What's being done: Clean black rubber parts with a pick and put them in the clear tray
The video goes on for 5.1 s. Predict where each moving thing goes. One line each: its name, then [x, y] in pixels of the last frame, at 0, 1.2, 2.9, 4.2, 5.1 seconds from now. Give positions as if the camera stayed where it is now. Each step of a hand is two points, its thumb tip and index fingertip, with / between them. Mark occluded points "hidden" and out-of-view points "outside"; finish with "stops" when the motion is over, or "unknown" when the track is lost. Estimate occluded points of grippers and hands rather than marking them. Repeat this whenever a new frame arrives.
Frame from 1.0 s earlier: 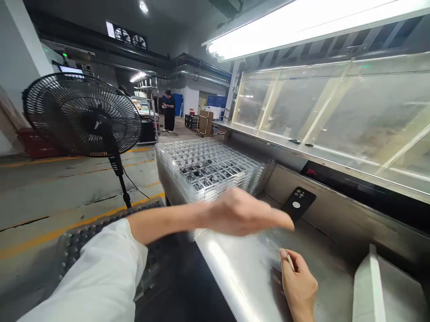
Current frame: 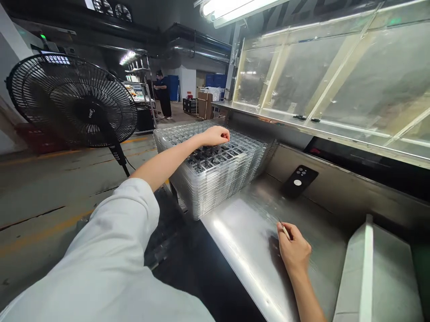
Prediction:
left hand: [224, 142]/[227, 143] [217, 138]/[222, 141] [400, 314]/[380, 303] unknown
right hand: [279, 224]/[279, 226] [276, 227]/[276, 227] [264, 226]/[263, 223] [261, 232]/[258, 231] [259, 231]/[259, 233]

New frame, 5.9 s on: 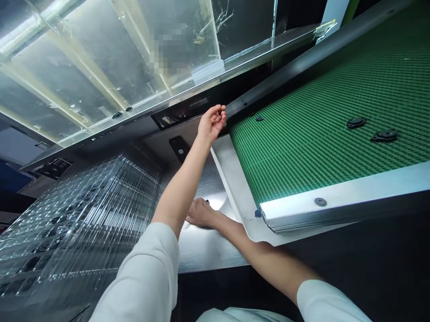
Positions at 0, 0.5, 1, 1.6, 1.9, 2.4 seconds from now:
left hand: [220, 108]/[221, 107] [216, 137]/[212, 141] [221, 149]/[221, 141] [250, 118]/[240, 118] [252, 116]/[246, 119] [249, 112]/[245, 114]

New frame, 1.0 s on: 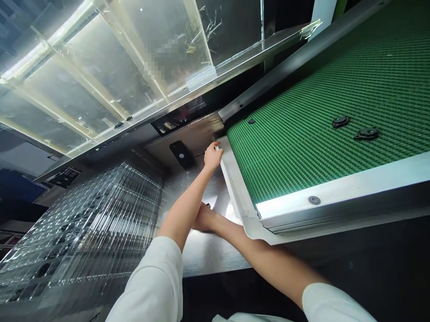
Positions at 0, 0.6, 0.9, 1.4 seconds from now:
left hand: [220, 152]/[220, 144] [245, 120]/[236, 120] [247, 118]/[242, 121] [245, 114]/[241, 115]

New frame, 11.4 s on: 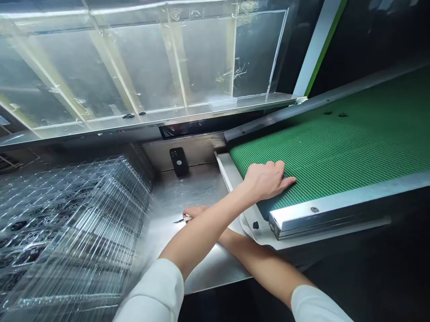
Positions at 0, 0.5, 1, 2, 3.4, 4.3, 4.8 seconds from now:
thin metal pick with a pale handle: hidden [185, 215] [189, 211] [197, 202] stops
small round black rubber part: hidden hidden [181, 215] [191, 207] [192, 204] [185, 199] [184, 198]
left hand: [296, 178]/[277, 172] [279, 175]/[275, 173] [178, 204]/[185, 210] [192, 199]/[192, 203] [191, 202]/[193, 201] [184, 198]/[186, 197] [183, 199]/[186, 196]

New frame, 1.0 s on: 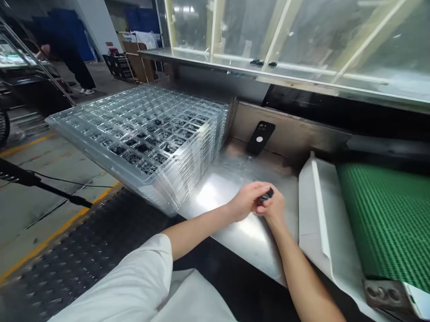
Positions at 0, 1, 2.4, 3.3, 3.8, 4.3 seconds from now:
thin metal pick with a pale handle: [254, 191] [269, 190] [272, 191] [268, 189] [267, 191] [266, 192]
small round black rubber part: [266, 195] [258, 189] [261, 188] [258, 179] stops
left hand: [275, 185]/[268, 193] [263, 183]/[260, 187] [263, 186]/[263, 185] [259, 178]/[259, 178] stops
right hand: [260, 189]/[256, 187] [263, 185]/[260, 184] [265, 185]/[264, 183] [265, 185]/[264, 191] [262, 185]/[266, 198] [261, 185]/[266, 198]

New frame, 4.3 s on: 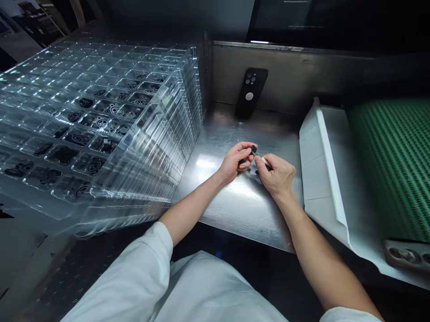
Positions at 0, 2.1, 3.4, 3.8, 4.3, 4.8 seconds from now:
thin metal pick with a pale handle: [264, 162] [250, 165] [267, 161] [269, 162] [270, 160] [260, 156]
small round black rubber part: [253, 149] [246, 154] [256, 157] [256, 155] [258, 154] [252, 149]
left hand: [254, 149]/[255, 146] [245, 140]/[245, 150] [259, 151]/[261, 152] [259, 151]/[263, 151] [260, 153]/[263, 151] [254, 148]/[257, 147]
right hand: [258, 156]/[265, 168] [240, 160]/[239, 156] [258, 156]/[258, 160] [261, 155]/[260, 157] [261, 155]/[260, 160] [266, 154]/[259, 159]

